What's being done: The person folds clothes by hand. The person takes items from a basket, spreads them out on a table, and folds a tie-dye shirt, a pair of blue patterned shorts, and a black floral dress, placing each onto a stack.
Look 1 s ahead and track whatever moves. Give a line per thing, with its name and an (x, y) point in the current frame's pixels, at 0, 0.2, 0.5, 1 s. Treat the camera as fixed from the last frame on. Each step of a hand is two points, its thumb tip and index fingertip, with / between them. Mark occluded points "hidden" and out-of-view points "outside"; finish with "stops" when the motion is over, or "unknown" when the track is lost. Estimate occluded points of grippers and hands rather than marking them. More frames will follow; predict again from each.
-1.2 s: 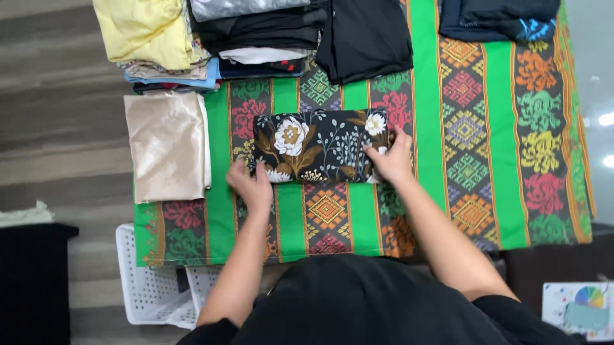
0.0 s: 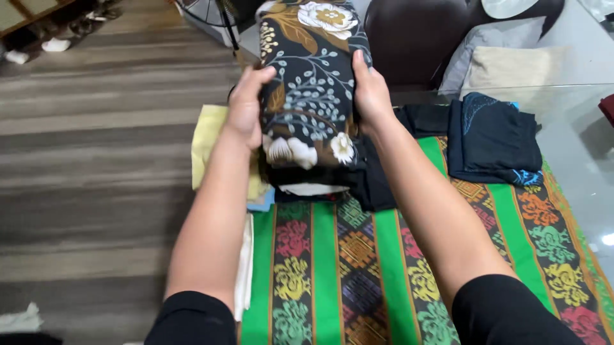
folded black floral dress: (311, 84) (308, 115) (308, 116) (289, 123)
left hand: (276, 81)/(278, 69) (292, 111)/(279, 105) (293, 128)/(278, 125) (233, 283)/(223, 271)
right hand: (359, 59)/(337, 66) (333, 90)/(336, 95) (332, 107)/(342, 104) (342, 253)/(342, 227)

